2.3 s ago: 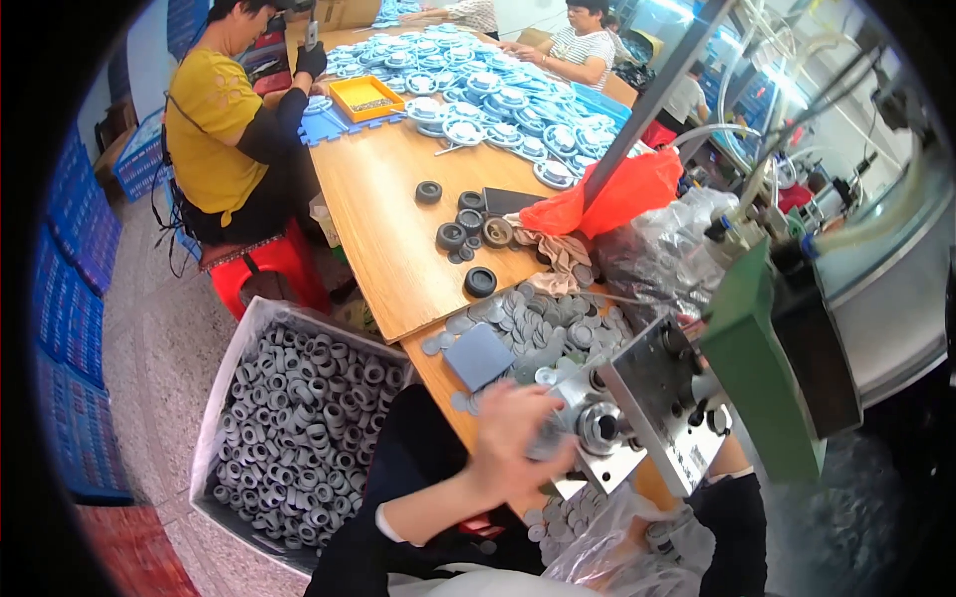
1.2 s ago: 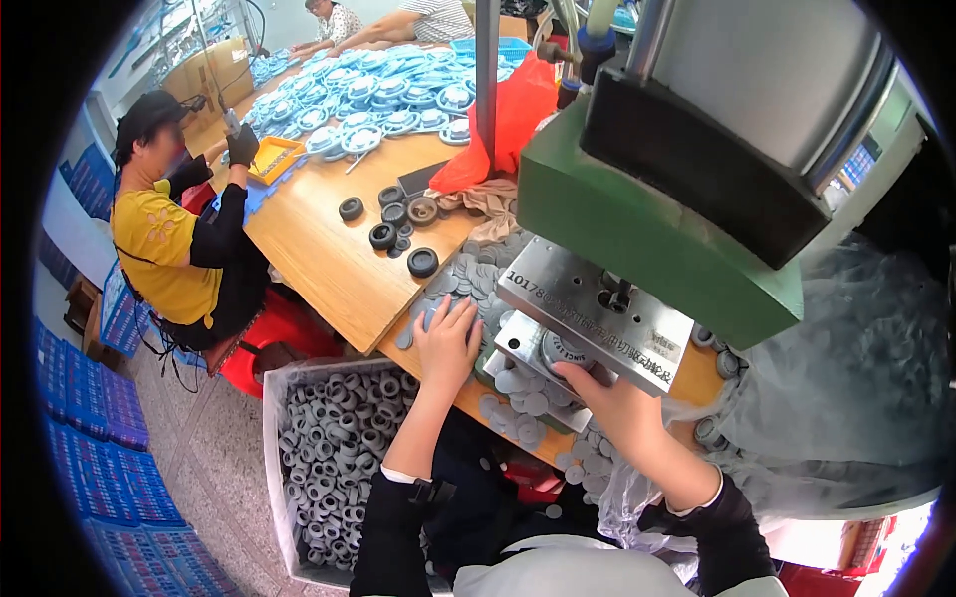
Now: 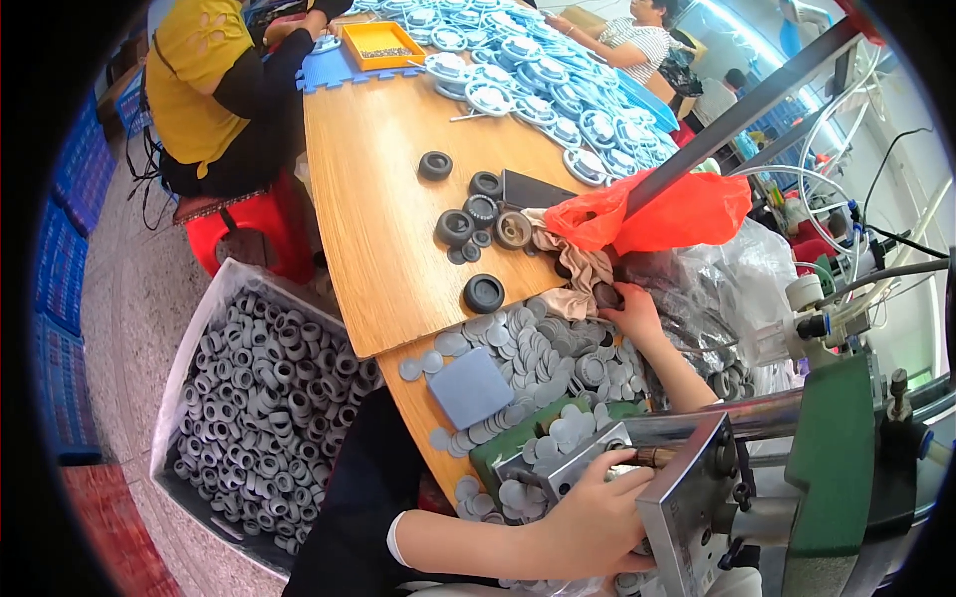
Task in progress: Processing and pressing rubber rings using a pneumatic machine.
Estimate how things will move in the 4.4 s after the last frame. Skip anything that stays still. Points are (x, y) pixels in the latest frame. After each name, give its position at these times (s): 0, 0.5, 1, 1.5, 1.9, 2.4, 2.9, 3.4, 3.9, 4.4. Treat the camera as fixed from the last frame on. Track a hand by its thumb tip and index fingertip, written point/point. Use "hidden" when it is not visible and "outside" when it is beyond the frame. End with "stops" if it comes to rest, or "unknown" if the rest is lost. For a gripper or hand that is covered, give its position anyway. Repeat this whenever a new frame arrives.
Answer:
grey rubber ring: hidden (610, 516) (556, 515) hidden hidden hidden hidden hidden hidden hidden
grey rubber ring: (606, 296) (702, 355) (715, 433) (719, 522) (611, 552) (600, 534) (587, 513) (602, 512) stops
left hand: (653, 555)/(669, 505) (586, 542)/(600, 487) (565, 530)/(562, 487) (291, 429)/(267, 403) (447, 485)/(454, 473) (593, 553)/(611, 512) (577, 518)/(589, 484) (515, 430)/(520, 392) (507, 409)/(518, 386) (508, 444)/(512, 404)
right hand: (600, 316)/(614, 286) (692, 390)/(704, 352) (752, 442)/(759, 419) (701, 531)/(711, 515) (629, 560)/(605, 562) (622, 543)/(602, 530) (612, 554)/(601, 560) (648, 543)/(639, 547) (677, 393)/(677, 378) (602, 389)/(599, 351)

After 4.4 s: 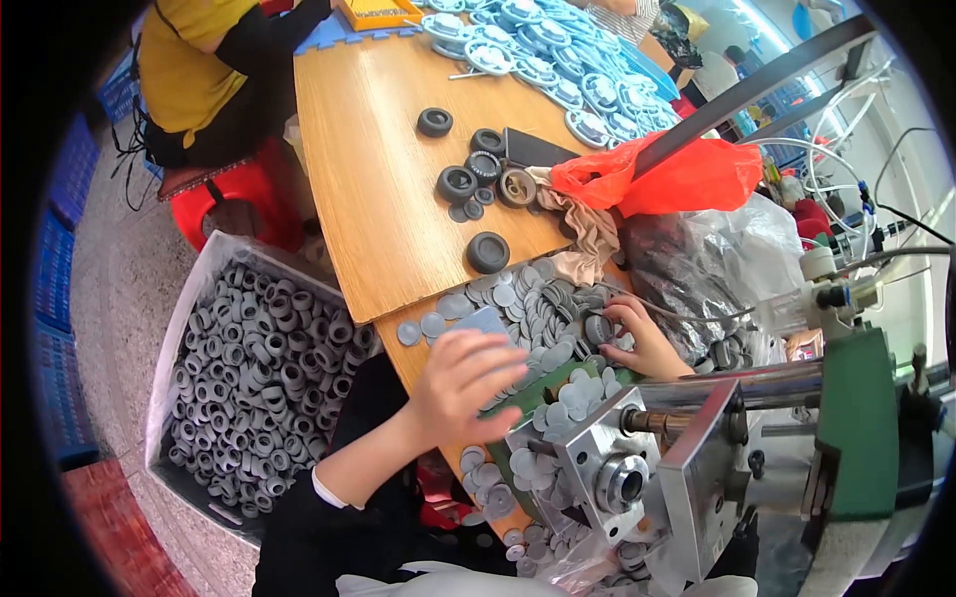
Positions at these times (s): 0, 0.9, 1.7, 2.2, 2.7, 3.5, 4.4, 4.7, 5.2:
grey rubber ring: (617, 482) (506, 480) hidden hidden hidden hidden hidden hidden hidden
grey rubber ring: (599, 328) hidden hidden hidden (522, 417) (534, 422) (275, 392) hidden hidden
grey rubber ring: hidden hidden hidden hidden hidden (591, 564) (654, 530) (633, 517) (556, 412)
left hand: (517, 410)/(523, 367) (520, 474)/(518, 448) (467, 356)/(478, 327) (529, 375)/(543, 339) (520, 412)/(505, 347) (558, 413)/(554, 380) (298, 404)/(276, 380) (431, 417)/(425, 391) (486, 354)/(495, 327)
right hand: (606, 352)/(604, 313) (746, 488)/(754, 469) (595, 503)/(622, 472) (665, 519)/(674, 503) (671, 535)/(686, 520) outside/(603, 577) (659, 572)/(681, 558) (641, 569)/(666, 559) (588, 486)/(633, 464)

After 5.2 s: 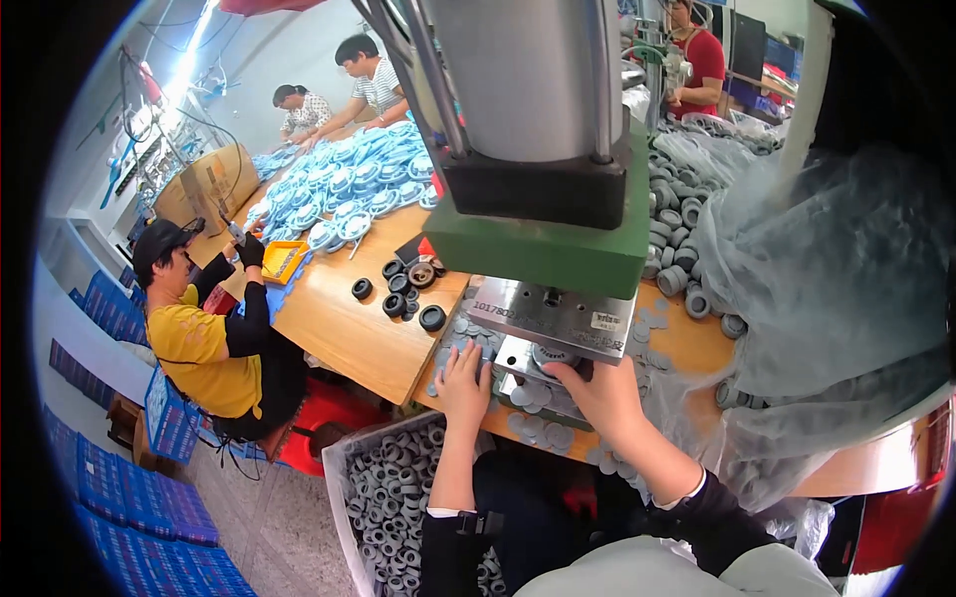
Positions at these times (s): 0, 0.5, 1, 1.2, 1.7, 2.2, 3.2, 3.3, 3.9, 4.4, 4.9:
grey rubber ring: (554, 358) (519, 367) (525, 366) (528, 365) hidden hidden hidden hidden hidden hidden hidden
grey rubber ring: (672, 279) (687, 302) (671, 330) (622, 350) (547, 354) (538, 367) (538, 367) (538, 367) (538, 367) (478, 411) hidden
grey rubber ring: hidden (681, 288) (681, 288) (681, 288) (681, 288) (644, 273) (687, 361) (676, 358) (693, 376) (595, 366) (573, 356)
left hand: (486, 367)/(478, 349) (467, 360)/(454, 341) (567, 333)/(542, 314) (553, 354)/(520, 341) (431, 431)/(401, 418) (475, 370)/(467, 350) (469, 369)/(468, 354) (475, 366)/(474, 352) (508, 366)/(482, 336) (495, 399)/(468, 386) (449, 424)/(428, 404)
right hand: (552, 377)/(574, 340) (674, 325)/(688, 301) (661, 344)/(663, 328) (619, 374)/(627, 338) (543, 365)/(558, 333) (625, 310)/(628, 287) (672, 390)/(689, 341) (659, 392)/(673, 341) (675, 408)/(686, 353) (580, 388)/(595, 342) (573, 371)/(577, 346)

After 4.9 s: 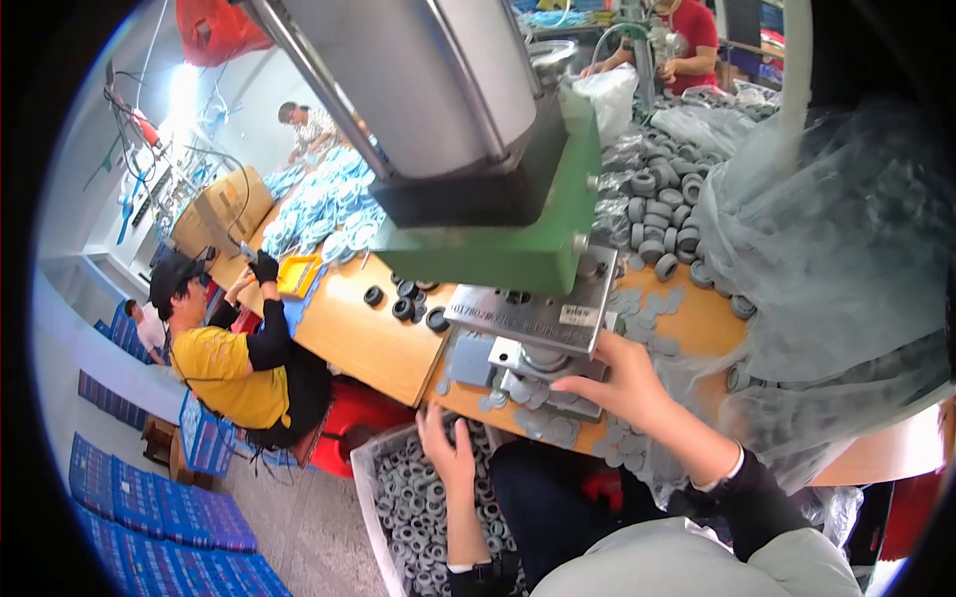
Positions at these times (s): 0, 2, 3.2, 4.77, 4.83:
grey rubber ring: hidden hidden (745, 369) (548, 354) (548, 354)
left hand: (459, 423)/(439, 405) (467, 427)/(447, 413) (487, 369)/(476, 343) (469, 413)/(449, 399) (476, 386)/(459, 368)
right hand: (563, 369)/(568, 343) (554, 385)/(569, 345) (738, 385)/(755, 357) (588, 393)/(603, 352) (627, 395)/(641, 356)

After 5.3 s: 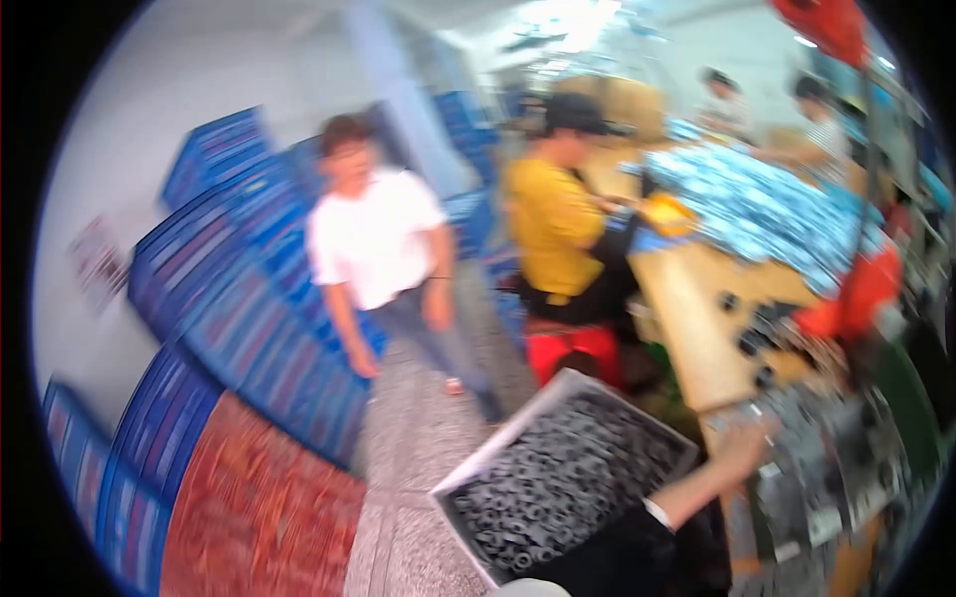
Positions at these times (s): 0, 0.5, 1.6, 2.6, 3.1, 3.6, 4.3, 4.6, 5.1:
grey rubber ring: (817, 480) (817, 480) (817, 480) (817, 480) (728, 479) (654, 472) hidden hidden hidden
grey rubber ring: hidden hidden outside hidden hidden (818, 485) (792, 465) stops
left hand: (759, 443)/(766, 425) (766, 434)/(771, 410) (773, 428)/(776, 421) (786, 427)/(793, 409) (843, 479)/(847, 450) (668, 478)/(654, 458) (740, 425)/(752, 401) (733, 424)/(744, 411) (729, 415)/(743, 400)

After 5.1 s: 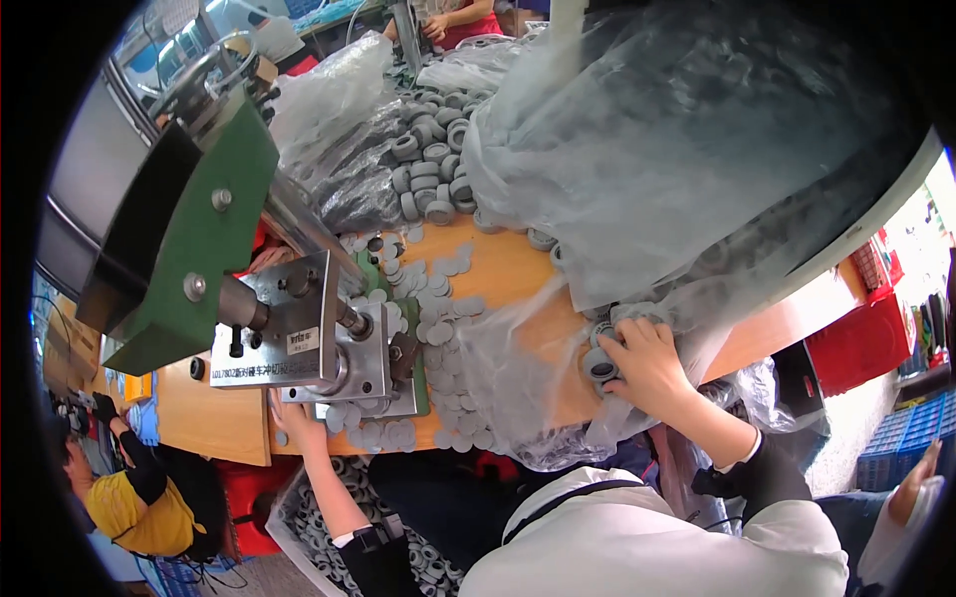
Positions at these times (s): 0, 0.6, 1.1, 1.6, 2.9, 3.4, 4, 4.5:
grey rubber ring: (335, 369) (321, 477) (320, 533) hidden hidden hidden hidden hidden
grey rubber ring: (600, 366) (510, 347) (416, 363) (339, 374) (305, 481) (305, 490) hidden hidden
large translucent plastic bag of rings: (680, 164) (680, 164) (680, 164) (680, 164) (680, 164) (680, 164) (697, 150) (686, 137)
left hand: (303, 397)/(292, 378) (324, 334)/(305, 325) (318, 513)/(306, 527) (305, 388)/(301, 374) (315, 458)/(289, 466) (307, 477)/(293, 479) (312, 393)/(291, 380) (318, 386)/(301, 365)
right hand: (611, 383)/(608, 341) (485, 391)/(482, 310) (325, 384)/(350, 348) (414, 393)/(433, 330) (356, 403)/(351, 352) (340, 387)/(331, 349) (629, 171)/(653, 104) (734, 150)/(761, 133)

